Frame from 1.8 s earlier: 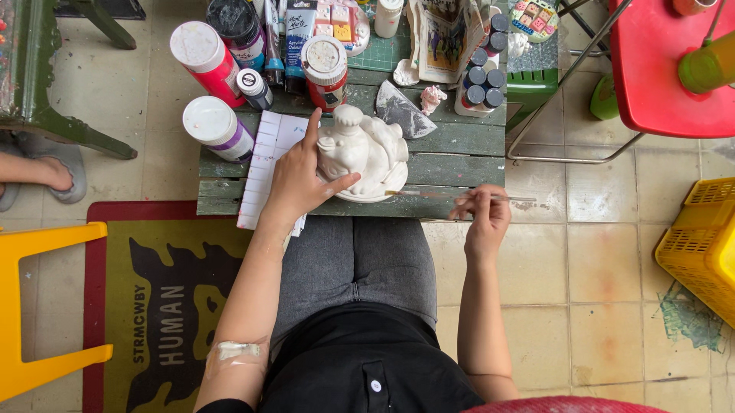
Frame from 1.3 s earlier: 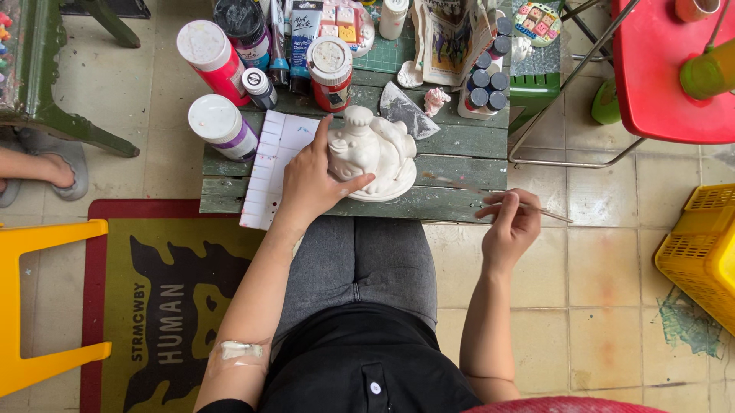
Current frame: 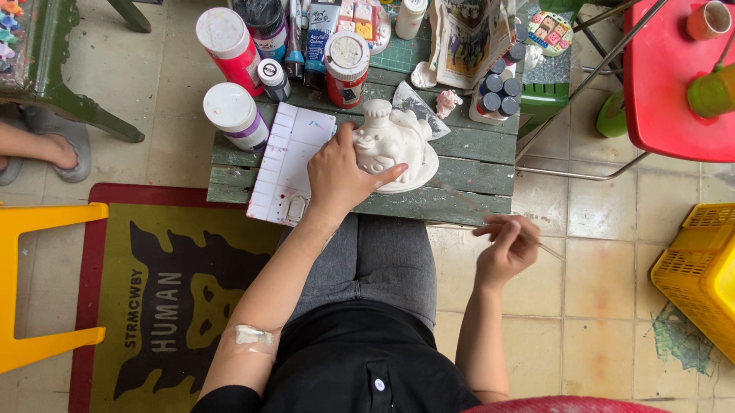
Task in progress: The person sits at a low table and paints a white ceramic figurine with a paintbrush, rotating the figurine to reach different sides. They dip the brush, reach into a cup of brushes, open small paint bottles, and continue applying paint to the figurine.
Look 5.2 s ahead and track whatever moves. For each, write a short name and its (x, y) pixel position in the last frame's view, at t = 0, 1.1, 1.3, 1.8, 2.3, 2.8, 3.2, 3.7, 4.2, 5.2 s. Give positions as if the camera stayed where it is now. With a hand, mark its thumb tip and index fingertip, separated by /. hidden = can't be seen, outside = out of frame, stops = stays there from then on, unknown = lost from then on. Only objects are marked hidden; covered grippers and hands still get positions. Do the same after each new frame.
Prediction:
white ceramic figurine: (394, 147) (393, 152) (395, 163) (384, 181) (384, 182) (386, 182) (395, 182) (414, 172) (420, 162) (402, 186)
long thin paintbrush: (501, 223) (482, 241) (518, 221) (490, 226) (485, 233) (478, 236) (490, 232) (523, 241) (508, 244) (526, 222)
left hand: (405, 168)/(353, 128) (401, 174)/(355, 133) (400, 189)/(359, 142) (388, 216)/(359, 168) (379, 238)/(342, 169) (369, 229)/(352, 165) (379, 232)/(370, 170) (419, 222)/(397, 152) (424, 220)/(412, 145) (391, 233)/(383, 172)
right hand: (516, 224)/(509, 224) (499, 240)/(497, 236) (540, 226)/(530, 222) (502, 232)/(493, 229) (500, 223)/(487, 226) (497, 229)/(482, 231) (521, 231)/(500, 231) (564, 250)/(537, 243) (546, 252)/(526, 245) (550, 217)/(531, 216)

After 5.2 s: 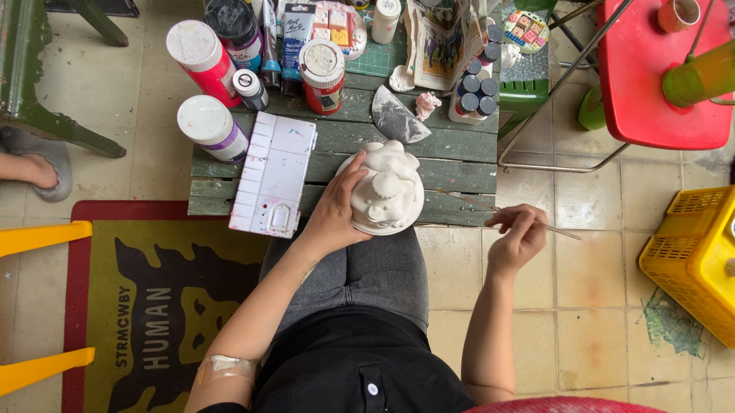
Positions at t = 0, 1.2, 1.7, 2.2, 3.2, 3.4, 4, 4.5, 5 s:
white ceramic figurine: (385, 187) (376, 190) (372, 183) (357, 182) (360, 171) (369, 175) (380, 183) (379, 183) (374, 177)
long thin paintbrush: (509, 216) (483, 230) (481, 221) (449, 229) (477, 219) (498, 210) (493, 203) stops
left hand: (377, 234)/(365, 174) (380, 238)/(353, 176) (374, 217)/(348, 165) (348, 210)/(331, 154) (355, 194)/(330, 145) (371, 201)/(340, 154) (399, 225)/(360, 168) (392, 203)/(375, 178) (366, 196)/(360, 162)
right hand: (532, 210)/(513, 210) (505, 222)/(482, 223) (510, 224)/(489, 222) (490, 221)/(468, 224) (514, 219)/(494, 218) (524, 219)/(507, 213) (519, 213)/(512, 213) (510, 202)/(504, 201) (515, 198)/(506, 198)

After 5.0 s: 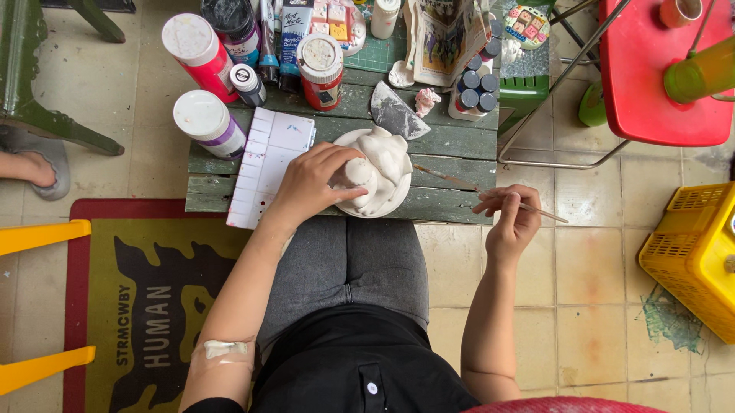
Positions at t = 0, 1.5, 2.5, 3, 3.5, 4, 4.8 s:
white ceramic figurine: (372, 172) (399, 178) (398, 183) (393, 176) (378, 170) (370, 173) (371, 171)
long thin paintbrush: (489, 194) (468, 124) (476, 124) (503, 104) (509, 161) (487, 183) (480, 210)
left hand: (365, 191)/(358, 157) (390, 222)/(404, 194) (389, 225)/(404, 204) (380, 227)/(396, 193) (376, 210)/(369, 172) (374, 202)/(350, 160) (366, 222)/(340, 158)
right hand: (514, 192)/(505, 193) (473, 102)/(465, 121) (492, 101)/(476, 118) (510, 81)/(491, 100) (519, 146)/(509, 147) (504, 183)/(501, 190) (499, 208)/(492, 211)

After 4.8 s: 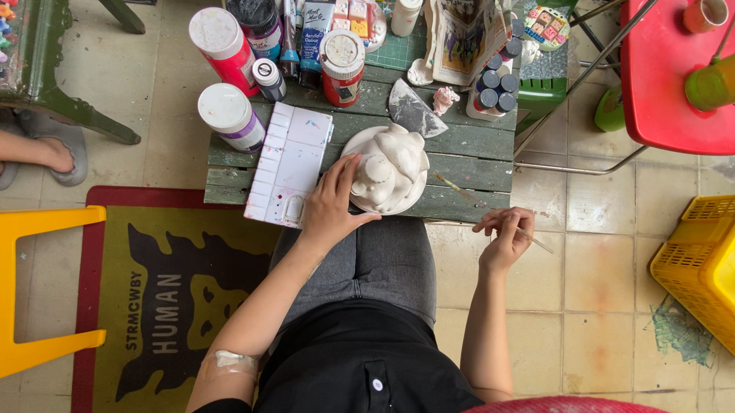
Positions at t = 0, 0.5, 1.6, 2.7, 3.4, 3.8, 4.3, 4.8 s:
white ceramic figurine: (386, 170) (392, 169) (393, 168) (370, 168) (378, 159) (380, 154) (385, 157) (389, 161)
long thin paintbrush: (494, 212) (469, 250) (507, 229) (460, 184) (452, 188) (483, 200) (473, 174) (451, 165)
left hand: (379, 220)/(356, 155) (388, 225)/(353, 158) (403, 209)/(374, 155) (365, 195)/(335, 159) (388, 188)/(355, 147) (397, 184)/(364, 145) (406, 188)/(368, 152) (354, 164)/(338, 135)
right hand: (514, 212)/(506, 214) (481, 247)/(470, 248) (524, 229)/(509, 229) (465, 204)/(454, 194) (464, 207)/(460, 202) (498, 224)/(492, 216) (476, 199)/(473, 186) (458, 180)/(473, 158)

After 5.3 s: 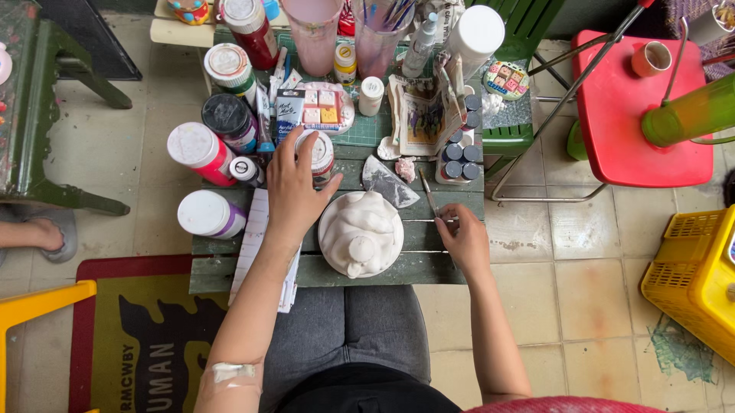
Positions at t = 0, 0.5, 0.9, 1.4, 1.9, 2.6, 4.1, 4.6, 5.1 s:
folded newspaper: (423, 115) (420, 104) (412, 115) (412, 117) (414, 108) (408, 102) stops
small white plaster piece: (388, 149) hidden hidden hidden hidden (386, 169) (446, 190) stops
red paint jar with stained white lid: (317, 158) (317, 158) (317, 158) (317, 158) (317, 158) (317, 158) (317, 158) (321, 135) (316, 144)
left hand: (340, 177)/(316, 134) (381, 168)/(395, 135) (393, 166)/(400, 148) (396, 173)/(400, 148) (374, 164)/(391, 118) (368, 175)/(365, 154) (269, 200)/(264, 191) (255, 192)/(214, 160) (256, 194)/(223, 155)
right hand: (438, 222)/(446, 212) (421, 147)/(414, 125) (450, 144)/(463, 127) (480, 150)/(480, 143) (428, 166)/(430, 147) (391, 182)/(391, 163) (329, 163)/(316, 120) (324, 143)/(323, 107) (317, 155)/(306, 119)

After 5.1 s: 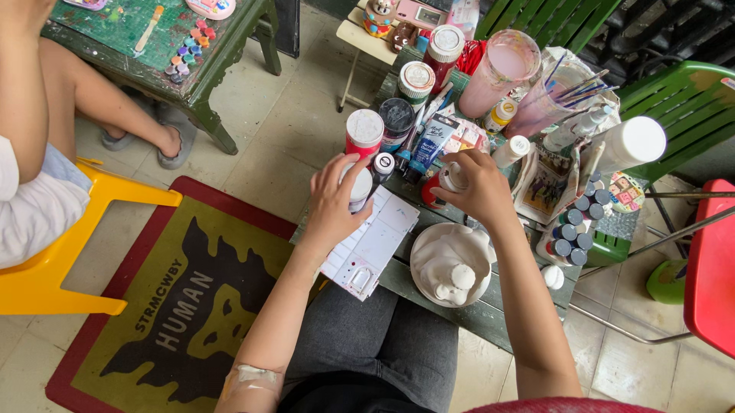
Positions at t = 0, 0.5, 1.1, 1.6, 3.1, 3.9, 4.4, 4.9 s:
folded newspaper: (549, 186) (549, 186) (534, 183) (543, 191) (545, 198) stops
red paint jar with stained white lid: (444, 185) (447, 192) (432, 195) (424, 200) (426, 199) (427, 200) (427, 201) (432, 200)
small paint bottle with dark cap: (574, 258) (574, 258) (574, 258) hidden (566, 273) (579, 274) (625, 270) (601, 271)
left hand: (370, 202)/(366, 159) (426, 226)/(430, 189) (432, 217)/(428, 171) (425, 222)/(420, 173) (427, 220)/(423, 172) (434, 217)/(440, 179) (433, 217)/(439, 179) (442, 217)/(447, 173)
right hand: (436, 193)/(444, 160) (488, 210)/(515, 173) (501, 215)/(509, 195) (552, 221)/(560, 207) (540, 274)/(564, 268) (553, 279)/(569, 266) (617, 279)/(631, 281) (595, 279)/(610, 277)

